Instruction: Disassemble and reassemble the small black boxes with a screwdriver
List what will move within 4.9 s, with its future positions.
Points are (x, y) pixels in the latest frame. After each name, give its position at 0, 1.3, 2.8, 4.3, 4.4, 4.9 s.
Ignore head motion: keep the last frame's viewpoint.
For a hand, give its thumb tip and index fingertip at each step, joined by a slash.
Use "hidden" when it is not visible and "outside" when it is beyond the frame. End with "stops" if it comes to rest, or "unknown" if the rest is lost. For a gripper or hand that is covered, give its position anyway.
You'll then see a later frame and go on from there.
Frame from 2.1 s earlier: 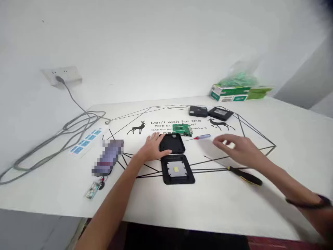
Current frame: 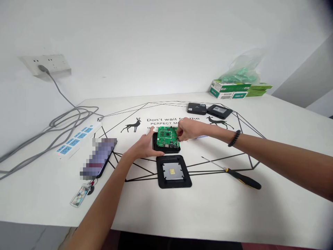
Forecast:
green circuit board: (168, 137) (164, 141) (166, 143) (167, 144) (167, 144) (164, 141)
black box cover with label: (173, 172) (173, 172) (170, 172) (170, 171) (171, 172) (170, 151)
left hand: (164, 155)/(154, 126) (164, 155)/(156, 127) (163, 155)/(158, 130) (159, 141)/(162, 135) (158, 141)/(161, 136) (155, 138)/(159, 134)
right hand: (182, 140)/(185, 140) (179, 142)/(181, 142) (175, 201)/(168, 167) (176, 202)/(170, 174) (173, 193)/(170, 176) (177, 148)/(169, 147)

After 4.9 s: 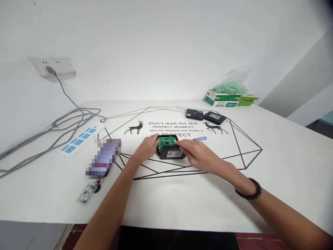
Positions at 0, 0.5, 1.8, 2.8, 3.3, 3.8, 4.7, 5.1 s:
green circuit board: (166, 142) (160, 149) hidden hidden hidden hidden hidden hidden
black box cover with label: (173, 152) (171, 139) (169, 142) (168, 143) (168, 144) (168, 144) (161, 142) (161, 142)
black box base shell: (166, 144) (166, 150) (169, 151) (168, 152) (168, 153) (168, 153) hidden hidden
left hand: (159, 140)/(162, 136) (155, 135)/(155, 129) (165, 157)/(156, 132) (165, 158)/(156, 133) (164, 158)/(156, 133) (164, 159)/(157, 134) (164, 153)/(162, 136) (163, 153)/(162, 137)
right hand: (182, 148)/(173, 148) (167, 131)/(170, 134) (175, 152)/(165, 136) (174, 153)/(165, 137) (173, 153)/(165, 137) (171, 153)/(165, 138) (158, 145)/(158, 140) (157, 145)/(158, 138)

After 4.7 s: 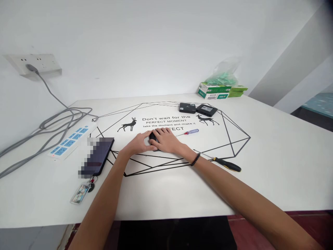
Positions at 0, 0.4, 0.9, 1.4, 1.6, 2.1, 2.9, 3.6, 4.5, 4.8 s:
black box cover with label: (154, 138) (153, 137) (153, 137) (159, 149) (162, 151) (169, 152) stops
black and yellow screwdriver: (221, 162) (221, 162) (221, 162) (221, 162) (221, 162) (216, 157) (231, 157) (230, 157) stops
left hand: (157, 148)/(155, 132) (156, 148)/(155, 133) (156, 148)/(155, 133) (162, 163)/(159, 142) (160, 161)/(156, 141) (141, 153)/(141, 153) (153, 146)/(157, 145) (157, 146)/(158, 149) (161, 152)/(160, 153) (158, 151)/(161, 155)
right hand: (150, 141)/(151, 136) (150, 141)/(151, 134) (150, 141)/(151, 133) (155, 152)/(155, 144) (161, 146)/(160, 139) (211, 159)/(211, 159) (231, 152)/(229, 163) (230, 154)/(224, 156) stops

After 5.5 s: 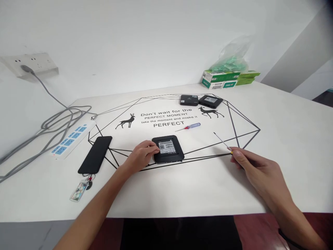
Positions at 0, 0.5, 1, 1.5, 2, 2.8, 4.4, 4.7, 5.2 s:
black and yellow screwdriver: (233, 153) (221, 154) (180, 147) (169, 141) (150, 138) (154, 136) (157, 135) (203, 128) (226, 136)
left hand: (156, 149)/(159, 153) (146, 142)/(153, 140) (146, 144)/(149, 145) (143, 141)/(146, 145) (143, 136)/(146, 138) (154, 142)/(154, 144) (157, 139)/(153, 141) (170, 136)/(171, 137) (171, 137)/(175, 139)
right hand: (232, 152)/(229, 150) (218, 159)/(217, 148) (176, 142)/(181, 150) (166, 137)/(174, 145) (156, 139)/(153, 142) (153, 139)/(150, 137) (152, 136)/(155, 137) (194, 117)/(202, 125) (215, 125)/(222, 135)

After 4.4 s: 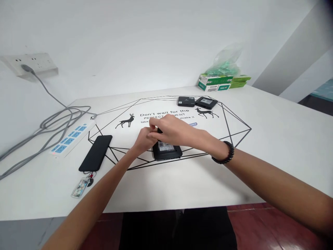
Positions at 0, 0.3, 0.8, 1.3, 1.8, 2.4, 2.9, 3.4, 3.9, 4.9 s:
black and yellow screwdriver: (159, 131) (199, 123) (217, 132) (216, 132) (215, 133) (195, 122) (198, 122) (190, 123) (195, 124) (191, 126)
left hand: (157, 138)/(153, 139) (169, 134)/(171, 135) (170, 135)/(174, 138) (170, 134)/(175, 138) (171, 135)/(175, 138) (163, 144)/(165, 137) (171, 151)/(167, 127) (152, 136)/(153, 131) (174, 160)/(172, 137) (174, 161)/(172, 139)
right hand: (153, 134)/(156, 134) (192, 114)/(200, 122) (211, 123)/(218, 131) (209, 124)/(216, 133) (209, 124)/(215, 133) (190, 116)/(194, 122) (195, 115)/(199, 121) (187, 119)/(191, 124) (193, 118)/(197, 123) (189, 121)/(191, 125)

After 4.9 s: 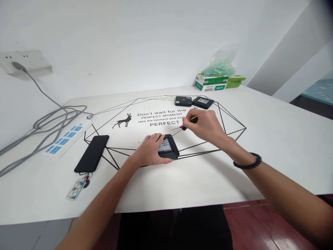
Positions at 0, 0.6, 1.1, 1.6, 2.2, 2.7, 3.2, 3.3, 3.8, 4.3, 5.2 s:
black and yellow screwdriver: (187, 125) (181, 121) (192, 122) (208, 124) (193, 126) (189, 126) (194, 121) (191, 123) (188, 123) (181, 124) (172, 122)
left hand: (171, 161)/(169, 138) (164, 140)/(166, 135) (163, 138)/(165, 141) (163, 135)/(166, 140) (156, 141)/(169, 138) (153, 143)/(168, 134) (154, 143)/(169, 138) (154, 143)/(167, 135) (169, 152)/(167, 135) (173, 159)/(169, 139) (139, 141)/(140, 144)
right hand: (186, 120)/(187, 125) (179, 117)/(181, 121) (190, 115)/(194, 121) (207, 119)/(210, 125) (190, 120)/(192, 125) (186, 120)/(188, 126) (192, 115)/(196, 120) (190, 117)/(194, 122) (186, 117)/(189, 123) (179, 120)/(182, 124) (170, 123)/(165, 122)

